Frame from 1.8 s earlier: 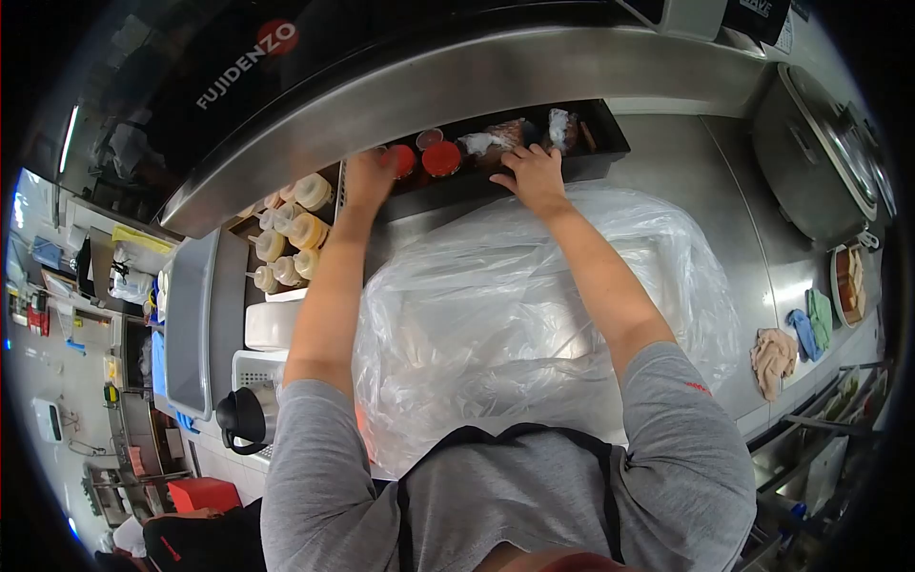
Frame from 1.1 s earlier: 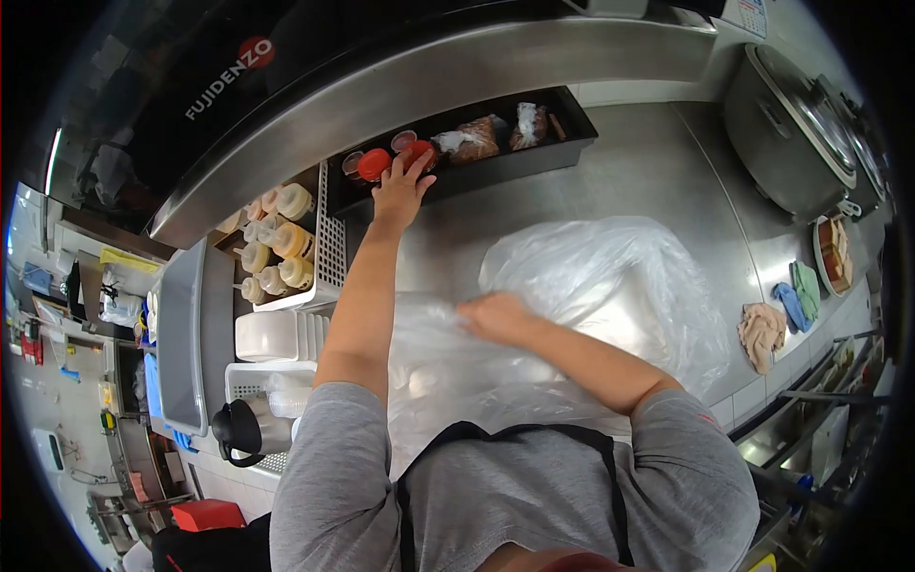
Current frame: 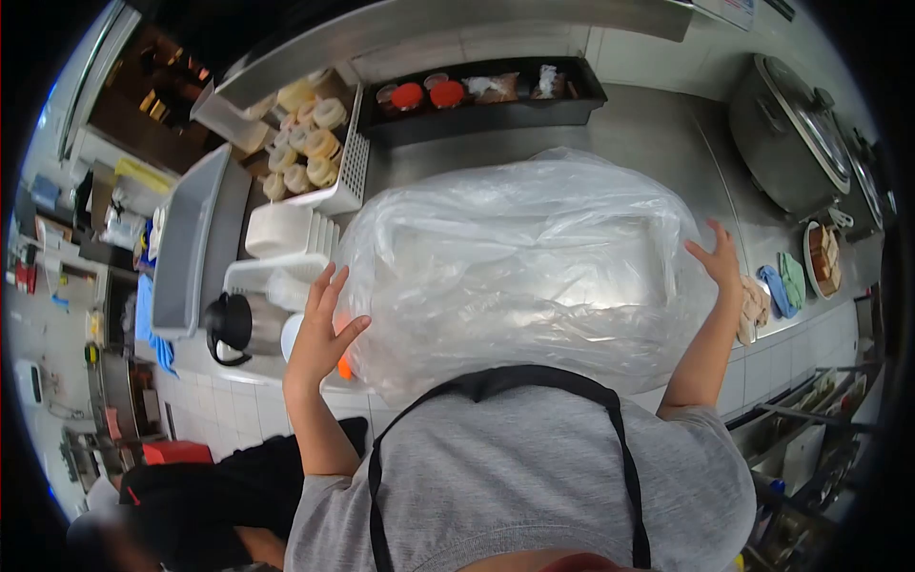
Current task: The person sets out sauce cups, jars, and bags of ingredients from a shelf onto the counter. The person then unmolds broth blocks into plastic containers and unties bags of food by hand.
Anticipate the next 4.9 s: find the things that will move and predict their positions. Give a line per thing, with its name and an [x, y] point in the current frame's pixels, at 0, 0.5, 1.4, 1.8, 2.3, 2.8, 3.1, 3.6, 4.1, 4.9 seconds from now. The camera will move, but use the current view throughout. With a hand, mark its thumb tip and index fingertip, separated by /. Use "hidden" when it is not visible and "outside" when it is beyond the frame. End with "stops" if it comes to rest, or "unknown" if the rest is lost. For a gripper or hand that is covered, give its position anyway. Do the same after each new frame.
large clear plastic bag: [522, 272] [502, 295] [438, 520] outside [389, 409] [421, 501] [436, 489] [442, 502] [419, 518] [340, 509]
left hand: [369, 320]/[348, 266] [471, 402]/[468, 360] [342, 504]/[337, 488] outside/[261, 562] [490, 538]/[456, 561] [369, 537]/[368, 531] [419, 549]/[424, 548] [431, 561]/[437, 560] [449, 521]/[439, 512] [344, 519]/[343, 504]
right hand: [689, 245]/[710, 221] [638, 222]/[656, 187] [565, 475]/[581, 447] [612, 560]/[597, 537] [292, 303]/[285, 287] [417, 446]/[356, 413] [421, 379]/[423, 355] [488, 402]/[481, 390] [461, 530]/[424, 519] [356, 513]/[320, 504]

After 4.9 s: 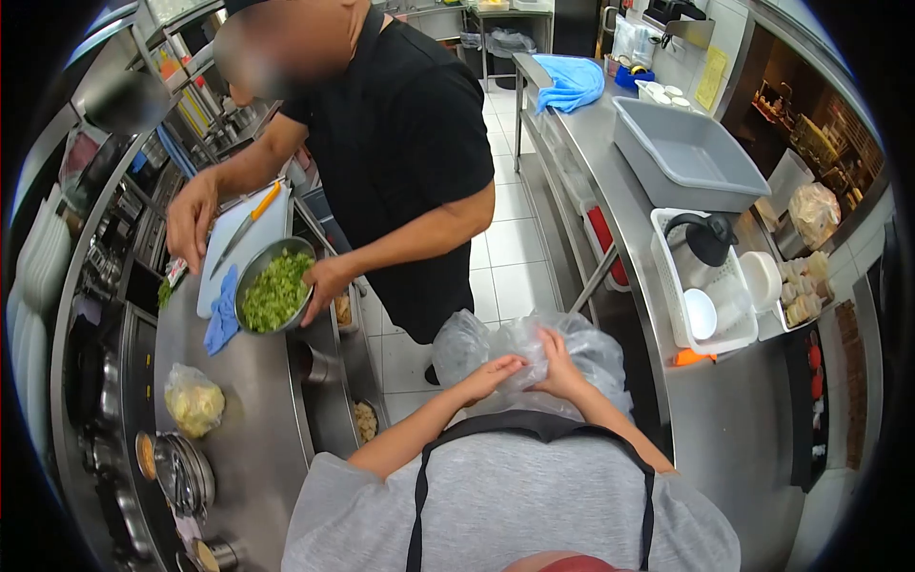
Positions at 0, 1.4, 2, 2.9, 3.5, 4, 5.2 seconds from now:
large clear plastic bag: [529, 357] [447, 119] [449, 69] [434, 37] outside outside hidden
left hand: [521, 365]/[526, 356] [442, 126]/[406, 132] [458, 77]/[451, 81] [437, 45]/[443, 49] [410, 64]/[410, 68] [415, 58]/[415, 61] [442, 43]/[442, 44]
right hand: [525, 376]/[535, 333] [464, 111]/[456, 116] [467, 61]/[463, 59] [439, 34]/[437, 37] outside outside [506, 48]/[512, 51]

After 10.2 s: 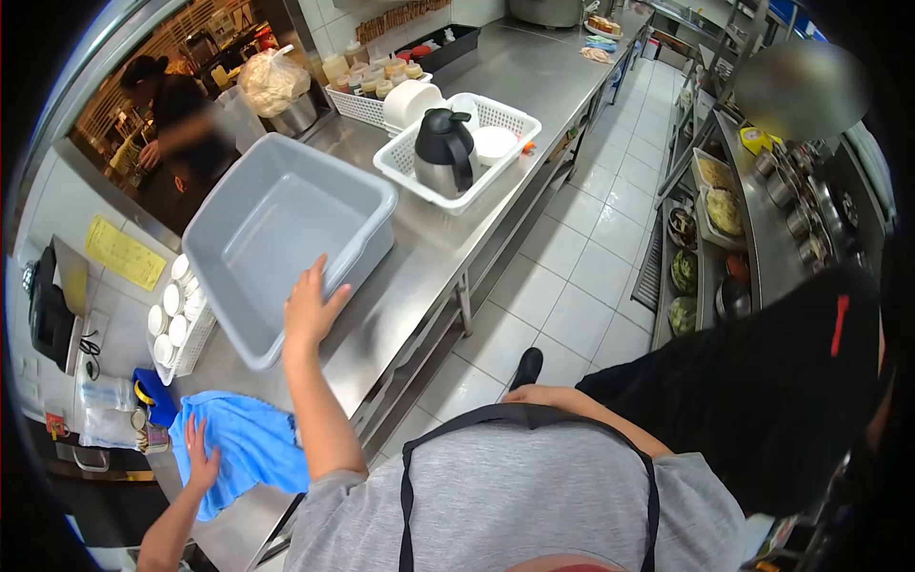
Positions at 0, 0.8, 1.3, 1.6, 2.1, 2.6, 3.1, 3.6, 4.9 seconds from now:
orange-handled knife: [529, 147] [494, 132] [559, 114] [642, 79] [518, 68] [637, 65] [541, 62] stops
peach cloth: [596, 54] [596, 54] [596, 54] [596, 54] [596, 54] [596, 54] [596, 54] [596, 54] [637, 179]
left hand: [345, 288]/[319, 260] [438, 91]/[421, 70] [502, 69]/[477, 53] [551, 59]/[528, 43] [531, 47]/[510, 32] [501, 43]/[482, 33] [562, 42]/[557, 36] [616, 54]/[609, 45] [598, 48]/[589, 39]
right hand: [503, 401]/[497, 396] [520, 140]/[513, 129] [578, 115]/[577, 120] [643, 90]/[644, 93] [530, 69]/[529, 73] [634, 71]/[636, 73] [561, 69]/[556, 61] [642, 109]/[644, 108] [637, 189]/[638, 190]

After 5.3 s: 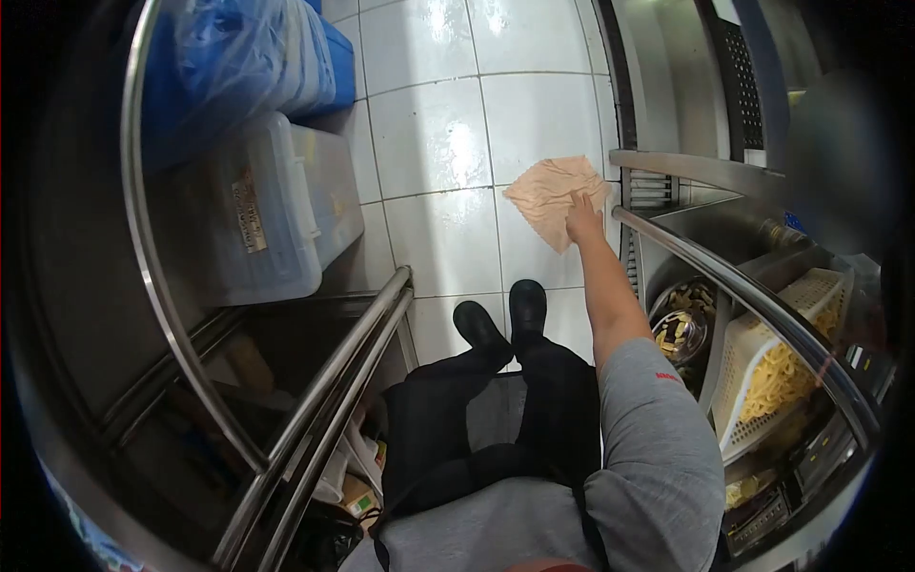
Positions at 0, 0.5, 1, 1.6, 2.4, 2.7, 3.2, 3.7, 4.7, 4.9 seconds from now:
peach cloth: [555, 197] [551, 196] [550, 333] hidden [89, 495] stops
right hand: [567, 220]/[570, 214] [567, 204]/[565, 189] [559, 356]/[555, 326] unknown

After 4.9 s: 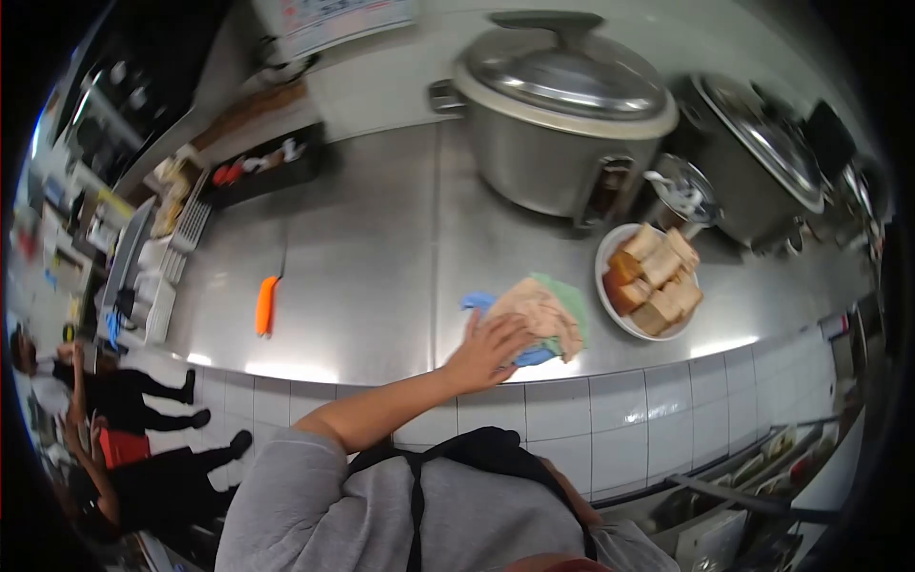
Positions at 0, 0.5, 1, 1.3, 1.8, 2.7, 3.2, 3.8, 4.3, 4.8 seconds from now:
wooden clothespin: hidden hidden [201, 355] [237, 196] [312, 128] [312, 122] [304, 100] [304, 100] hidden hidden
left hand: [514, 372]/[528, 339] [261, 407]/[263, 387] [198, 363]/[202, 357] [195, 355]/[195, 350] [229, 354]/[216, 339] [232, 355]/[219, 340] [176, 336]/[160, 322] unknown
right hand: [519, 473]/[525, 467] [254, 406]/[266, 398] [201, 348]/[201, 342] [236, 200]/[238, 200] [309, 126]/[313, 128] [291, 126]/[299, 117] [268, 200]/[261, 169] [208, 266]/[210, 249] [272, 163]/[278, 149] [278, 135]/[282, 133]

